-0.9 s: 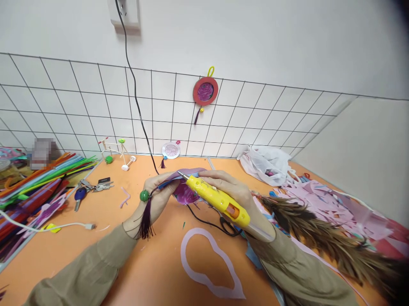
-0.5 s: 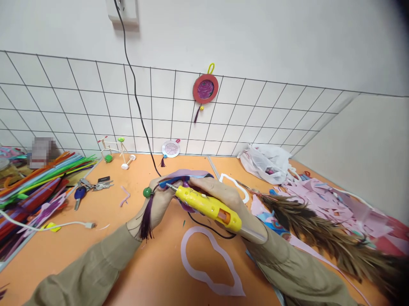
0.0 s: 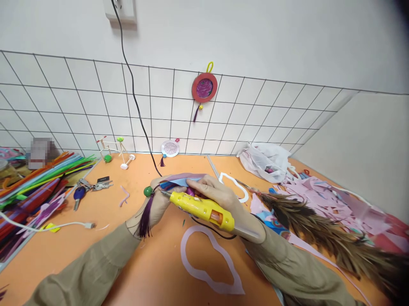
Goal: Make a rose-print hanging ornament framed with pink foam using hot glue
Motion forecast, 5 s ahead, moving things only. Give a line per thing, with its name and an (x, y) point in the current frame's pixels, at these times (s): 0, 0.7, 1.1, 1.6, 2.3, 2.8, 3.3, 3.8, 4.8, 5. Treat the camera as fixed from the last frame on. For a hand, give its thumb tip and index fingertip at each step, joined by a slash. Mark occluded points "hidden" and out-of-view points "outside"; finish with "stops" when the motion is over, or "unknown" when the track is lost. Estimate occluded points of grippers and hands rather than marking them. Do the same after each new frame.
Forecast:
yellow hot glue gun: (201, 209) (232, 178) (215, 193) (203, 203) (204, 202) (207, 200) (209, 198) (208, 199) (208, 201) (210, 198)
right hand: (193, 204)/(182, 182) (209, 186)/(201, 183) (195, 199)/(202, 203) (193, 203)/(195, 207) (199, 200)/(203, 210) (200, 199)/(204, 207) (205, 195)/(212, 207) (204, 198)/(207, 209) (198, 200)/(210, 212) (201, 197)/(212, 208)

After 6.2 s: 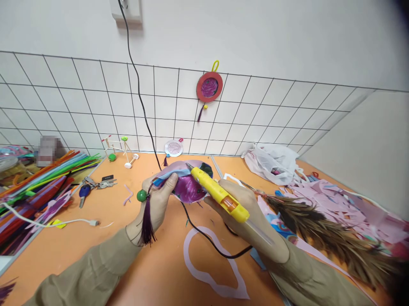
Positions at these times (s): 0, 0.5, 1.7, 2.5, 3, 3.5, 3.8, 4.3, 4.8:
yellow hot glue gun: (219, 193) (218, 193) (213, 200) (242, 178) (191, 196) (188, 199) (185, 202) (181, 208) (181, 208)
rose-print ornament with bead and tassel: (183, 180) (182, 180) (183, 184) (182, 179) (165, 166) (191, 209) (187, 214) (193, 245) (193, 258)
left hand: (179, 172)/(182, 171) (178, 173)/(181, 170) (180, 174)/(182, 181) (175, 168)/(175, 167) (160, 154)/(153, 156) (191, 193)/(185, 189) (187, 202)/(184, 198) (194, 234)/(194, 225) (189, 232)/(188, 232)
right hand: (206, 192)/(220, 205) (214, 194)/(222, 204) (210, 198)/(217, 208) (221, 177)/(226, 181) (201, 199)/(190, 184) unknown

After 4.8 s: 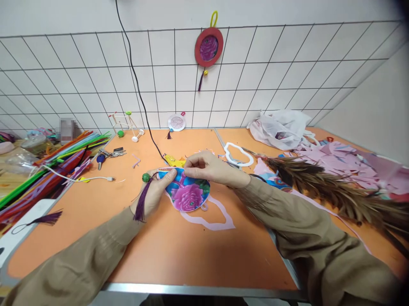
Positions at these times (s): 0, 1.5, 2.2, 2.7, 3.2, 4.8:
rose-print ornament with bead and tassel: (185, 190) (187, 194) (190, 201) (189, 201) (191, 199) (161, 191)
left hand: (181, 169)/(182, 175) (174, 172)/(174, 173) (176, 174)/(179, 182) (185, 184)/(181, 194) (179, 179)/(176, 192) (165, 182)/(159, 160)
right hand: (178, 177)/(187, 178) (182, 182)/(194, 182) (177, 184)/(197, 184) (179, 179)/(192, 185) (178, 192)/(188, 193) (186, 177)/(184, 180)

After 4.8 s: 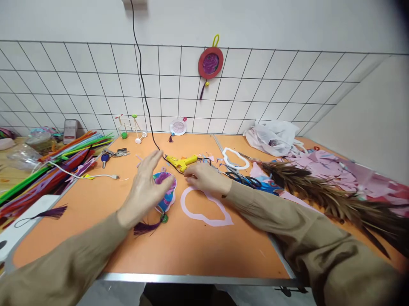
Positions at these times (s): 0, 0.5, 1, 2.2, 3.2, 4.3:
rose-print ornament with bead and tassel: (164, 190) (163, 189) hidden (174, 176) (198, 171) (174, 182)
pink foam outline frame: (204, 206) (204, 206) (196, 221) (200, 242) (205, 176) (193, 223)
right hand: (189, 177)/(187, 180) (195, 194)/(192, 193) (198, 196)/(194, 196) (204, 205)/(206, 205) (207, 156)/(215, 160) (215, 201)/(220, 202)

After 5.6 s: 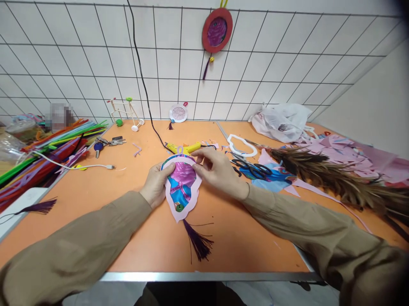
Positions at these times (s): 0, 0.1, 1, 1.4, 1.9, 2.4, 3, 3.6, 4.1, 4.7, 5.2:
rose-print ornament with bead and tassel: (181, 181) (180, 181) (179, 180) (181, 178) (186, 179) (191, 157) (198, 160) (200, 164) (200, 167) stops
pink foam outline frame: (183, 186) (181, 186) (182, 182) (183, 180) (188, 182) (193, 161) (198, 161) (200, 165) (200, 168) stops
left hand: (181, 163)/(179, 166) (180, 162)/(178, 165) (179, 162)/(178, 165) (180, 162)/(178, 165) (184, 161)/(181, 165) (184, 131)/(182, 141) (194, 135)/(188, 146) (200, 138)/(196, 149) (201, 137)/(196, 154) (201, 140)/(199, 150) (203, 140)/(200, 149)
right hand: (192, 165)/(190, 162) (192, 178)/(188, 176) (193, 188)/(192, 194) (190, 203)/(182, 203) (196, 154)/(204, 168) (201, 134)/(200, 146) (208, 131)/(205, 143) (205, 133)/(206, 144) (204, 137)/(205, 145) (205, 137)/(207, 146) (203, 140)/(205, 146)

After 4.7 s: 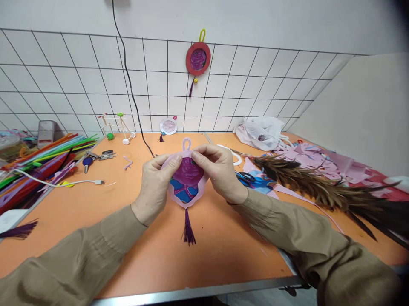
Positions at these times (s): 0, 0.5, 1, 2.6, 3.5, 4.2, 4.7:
rose-print ornament with bead and tassel: (187, 179) (187, 180) (188, 180) (181, 209) (186, 177) (188, 167) (186, 160)
pink foam outline frame: (187, 179) (187, 180) (188, 181) (181, 211) (186, 178) (187, 168) (186, 160)
left hand: (185, 155)/(185, 164) (186, 155)/(186, 163) (188, 156)/(186, 162) (196, 181)/(196, 198) (180, 147)/(179, 163) (192, 145)/(186, 157) (191, 140)/(185, 152)
right hand: (189, 152)/(192, 159) (187, 155)/(191, 160) (188, 154)/(191, 161) (174, 172)/(182, 175) (188, 154)/(190, 158) (190, 147)/(193, 152) (190, 142)/(192, 147)

